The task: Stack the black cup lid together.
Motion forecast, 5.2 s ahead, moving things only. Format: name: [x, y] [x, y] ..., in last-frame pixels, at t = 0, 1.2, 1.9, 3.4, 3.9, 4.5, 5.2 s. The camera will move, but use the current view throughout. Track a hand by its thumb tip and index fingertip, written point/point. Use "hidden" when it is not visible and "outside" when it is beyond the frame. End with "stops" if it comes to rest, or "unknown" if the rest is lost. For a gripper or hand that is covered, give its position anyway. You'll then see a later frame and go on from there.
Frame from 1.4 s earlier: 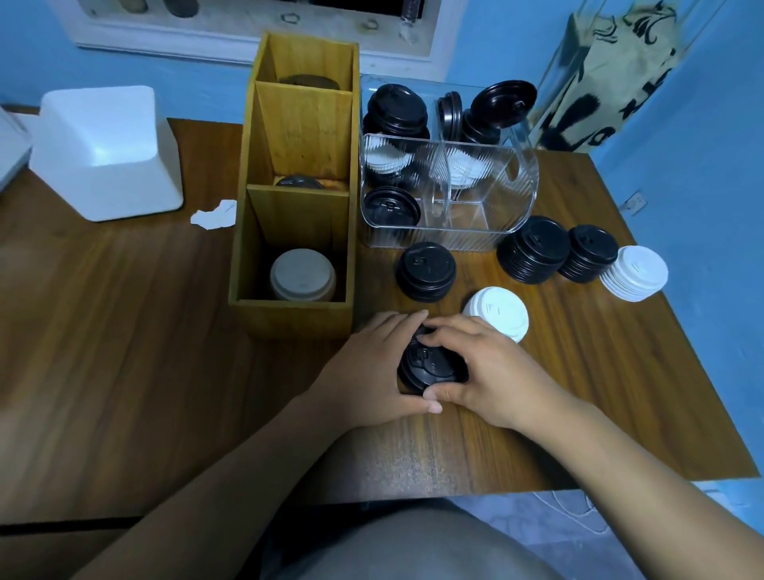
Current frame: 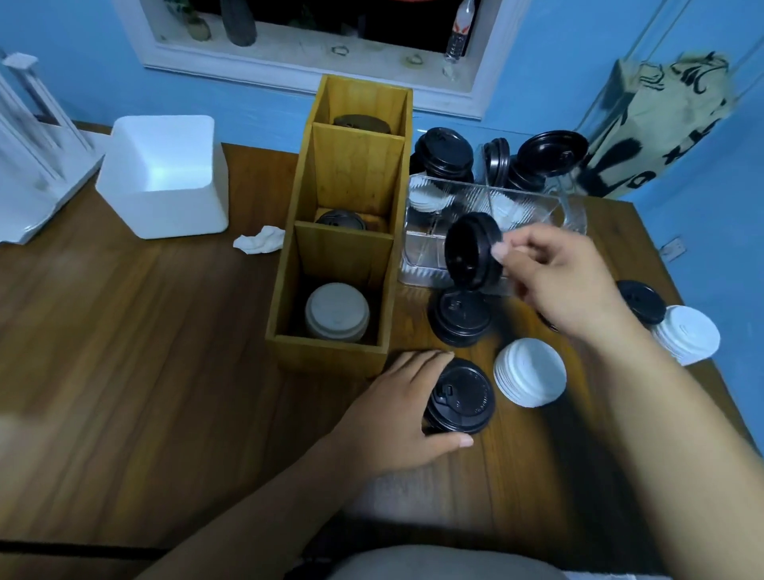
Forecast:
large black cup lid: [480, 249] [564, 486] [579, 467] [455, 395] [457, 397] [469, 403] [469, 403]
large black cup lid: [467, 252] [559, 497] [554, 496] [554, 496] [554, 496] [555, 495] [548, 482]
left hand: [473, 434]/[452, 344] [472, 440]/[452, 350] [472, 441]/[453, 349] [469, 442]/[440, 328] [472, 432]/[446, 339] [473, 454]/[458, 361] [473, 453]/[457, 362]
right hand: [498, 247]/[496, 261] [534, 505]/[562, 415] [563, 507]/[567, 420] [453, 425]/[439, 358] [451, 422]/[432, 352] [556, 533]/[518, 466] [530, 517]/[554, 437]

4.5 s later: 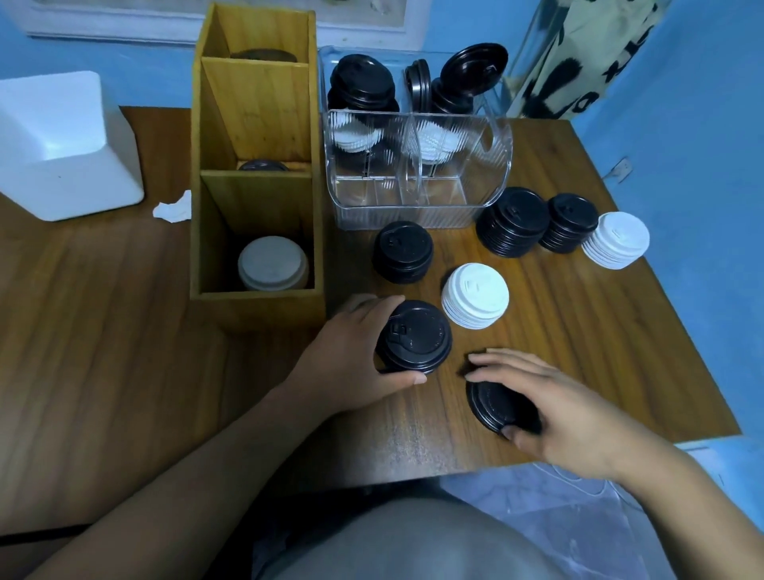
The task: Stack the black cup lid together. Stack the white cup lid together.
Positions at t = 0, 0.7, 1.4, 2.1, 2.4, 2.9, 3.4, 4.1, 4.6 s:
wide stack of black cup lids: [414, 338] [414, 338] [414, 338] [407, 338] [437, 354] [553, 319] [574, 311] stops
large black cup lid: [503, 401] [493, 389] [472, 342] [411, 328] [440, 349] [562, 313] [586, 306] stops
large black cup lid: [474, 69] [474, 69] [474, 69] [474, 69] [474, 69] [474, 69] [474, 69] [474, 69] [524, 237]
stack of white cup lids: [475, 295] [475, 295] [475, 295] [475, 295] [475, 295] [475, 295] [470, 300] [454, 305] [448, 303]
left hand: [424, 378]/[401, 295] [424, 377]/[401, 297] [424, 375]/[394, 280] [424, 374]/[402, 286] [425, 391]/[403, 293] [445, 356]/[419, 293] [481, 344]/[444, 270] [478, 332]/[442, 266] [476, 332]/[445, 271]
right hand: [507, 434]/[466, 381] [478, 423]/[498, 349] [463, 375]/[456, 305] [409, 359]/[402, 314] [424, 383]/[433, 329] [539, 331]/[553, 289] [472, 310]/[453, 275] [503, 93]/[479, 70] [550, 218]/[538, 228]

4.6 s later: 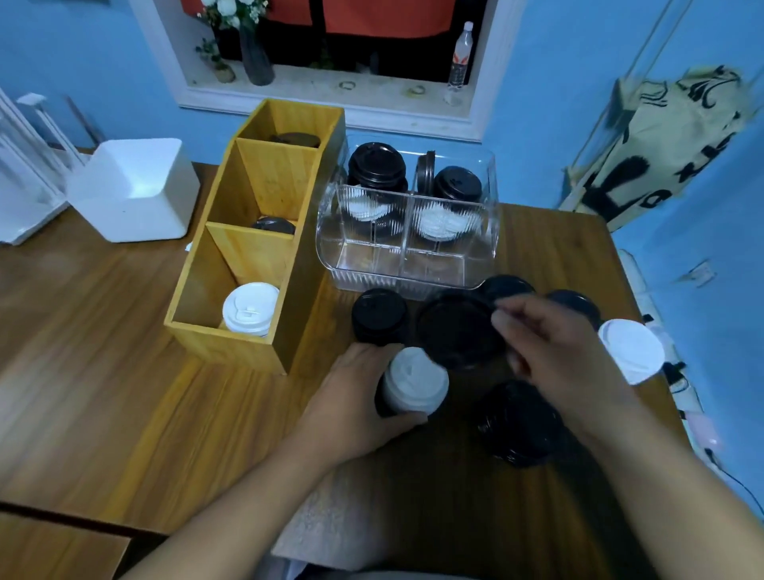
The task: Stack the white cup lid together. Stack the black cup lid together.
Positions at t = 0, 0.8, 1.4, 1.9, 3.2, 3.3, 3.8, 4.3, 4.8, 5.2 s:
large black cup lid: [460, 329] [442, 483] [488, 462] [524, 411] [565, 396] stops
stack of white cup lids: [415, 381] [415, 381] [415, 381] [415, 381] [415, 381] [440, 382] [451, 375] [441, 369] [427, 378] [430, 380]
narrow stack of black cup lids: [381, 316] [381, 316] [381, 316] [381, 316] [381, 316] [381, 316] [381, 316] [380, 339] [361, 359] [362, 361]
left hand: [425, 417]/[409, 346] [423, 418]/[403, 351] [425, 417]/[408, 352] [427, 418]/[411, 353] [442, 415]/[420, 352] [461, 416]/[433, 349] [410, 378]/[378, 329] [389, 371]/[368, 318] [379, 392]/[348, 320] [378, 388]/[347, 318]
right hand: [496, 315]/[482, 322] [475, 502]/[411, 461] [469, 512]/[476, 415] [500, 411]/[529, 365] [488, 425]/[496, 357] [508, 418]/[517, 349] [477, 410]/[468, 360] [450, 389]/[439, 349] [437, 363]/[429, 339] [447, 188]/[456, 174]

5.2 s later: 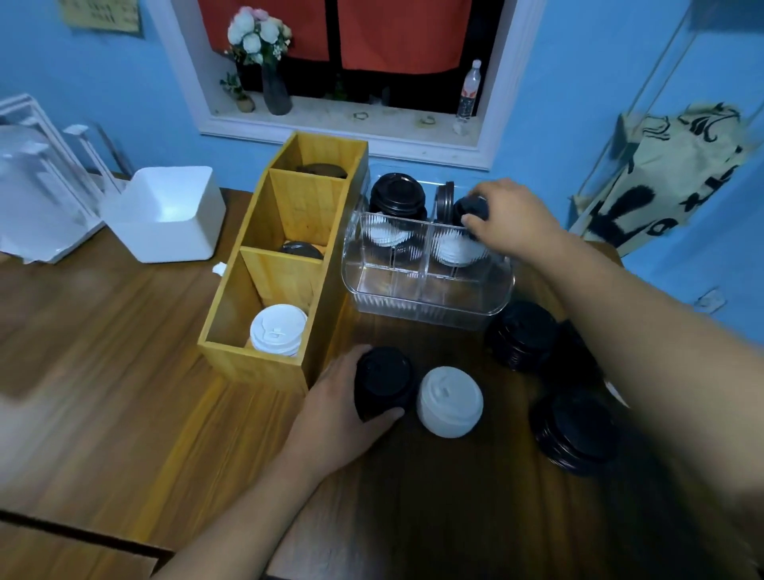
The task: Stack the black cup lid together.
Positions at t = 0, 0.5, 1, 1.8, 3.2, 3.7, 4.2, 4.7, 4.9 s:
small black cup lid: [473, 209] [467, 211] [450, 388] [456, 499] [439, 379] [386, 376] stops
left hand: [400, 410]/[370, 340] [400, 410]/[369, 344] [399, 413]/[367, 344] [399, 412]/[364, 342] [403, 424]/[368, 343] [403, 420]/[369, 344] [398, 415]/[375, 357] [395, 416]/[360, 340] [400, 418]/[360, 332]
right hand: [467, 217]/[474, 204] [455, 222]/[473, 196] [415, 423]/[434, 350] [439, 549]/[450, 439] [424, 414]/[441, 350] [368, 403]/[380, 356] [365, 396]/[366, 341] [362, 393]/[356, 340] [359, 404]/[361, 339]

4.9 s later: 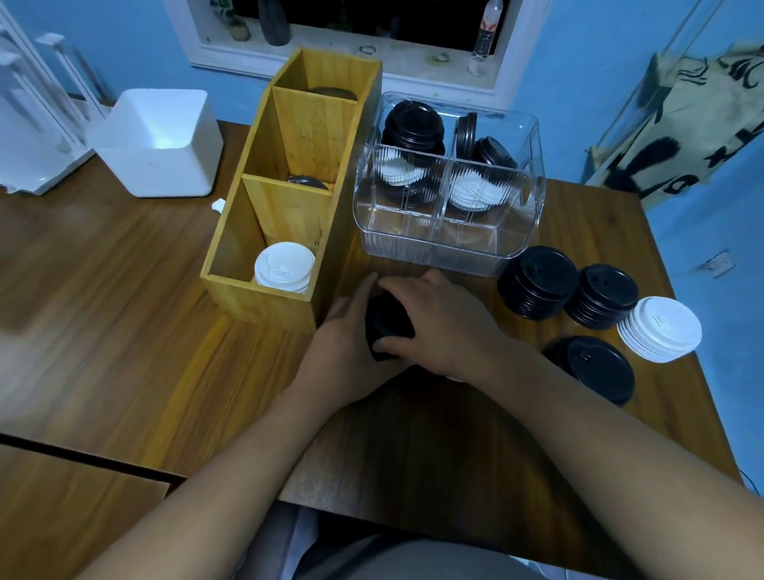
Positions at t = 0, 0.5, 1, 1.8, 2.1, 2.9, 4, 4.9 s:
small black cup lid: [464, 135] [465, 139] [480, 159] [450, 432] [434, 434] [424, 336] [393, 315] [398, 307]
left hand: [411, 359]/[371, 273] [411, 350]/[382, 275] [411, 353]/[382, 278] [411, 355]/[383, 285] [411, 356]/[381, 284] [407, 355]/[367, 274] [411, 353]/[379, 278] [414, 351]/[375, 275]
right hand: [370, 344]/[373, 279] [471, 109]/[478, 98] [504, 166]/[513, 139] [470, 437]/[473, 403] [426, 462]/[433, 389] [409, 370]/[422, 293] [378, 350]/[381, 285] [461, 155]/[487, 147]

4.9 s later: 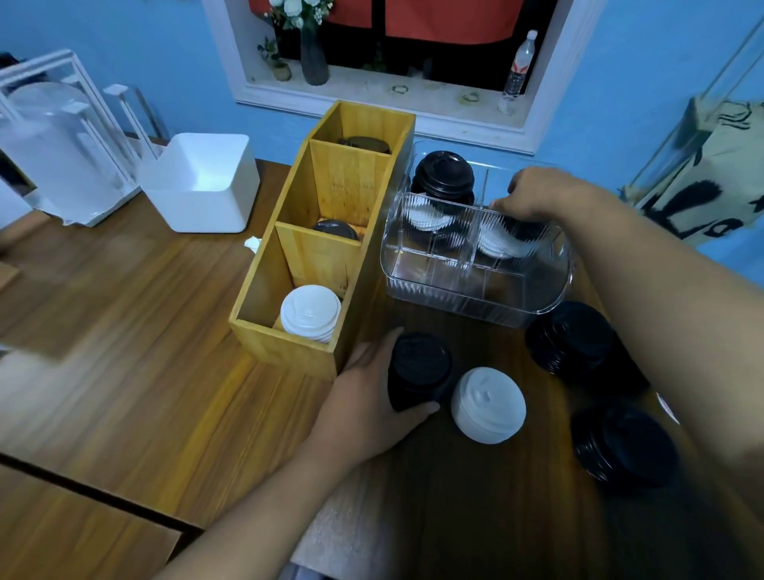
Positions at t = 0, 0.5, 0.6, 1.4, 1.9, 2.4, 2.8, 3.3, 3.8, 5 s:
small black cup lid: [523, 219] [521, 219] [519, 214] [452, 500] [445, 497] [440, 499] [454, 424] [418, 360] [414, 363] [415, 352]
small black cup lid: hidden hidden hidden [527, 228] [527, 228] [527, 228] [527, 228] [527, 228] [527, 228] [517, 240]
left hand: [435, 407]/[398, 324] [434, 410]/[403, 328] [435, 409]/[402, 328] [432, 408]/[405, 337] [435, 408]/[407, 337] [434, 407]/[407, 338] [424, 400]/[405, 335] [437, 409]/[404, 325] [437, 408]/[401, 325] [431, 399]/[393, 321]
right hand: [490, 205]/[517, 196] [503, 210]/[514, 185] [493, 209]/[515, 184] [423, 551]/[426, 451] [447, 541]/[434, 457] [435, 535]/[436, 455] [427, 462]/[441, 383] [400, 383]/[401, 323] [395, 392]/[396, 334] [546, 234]/[539, 224]

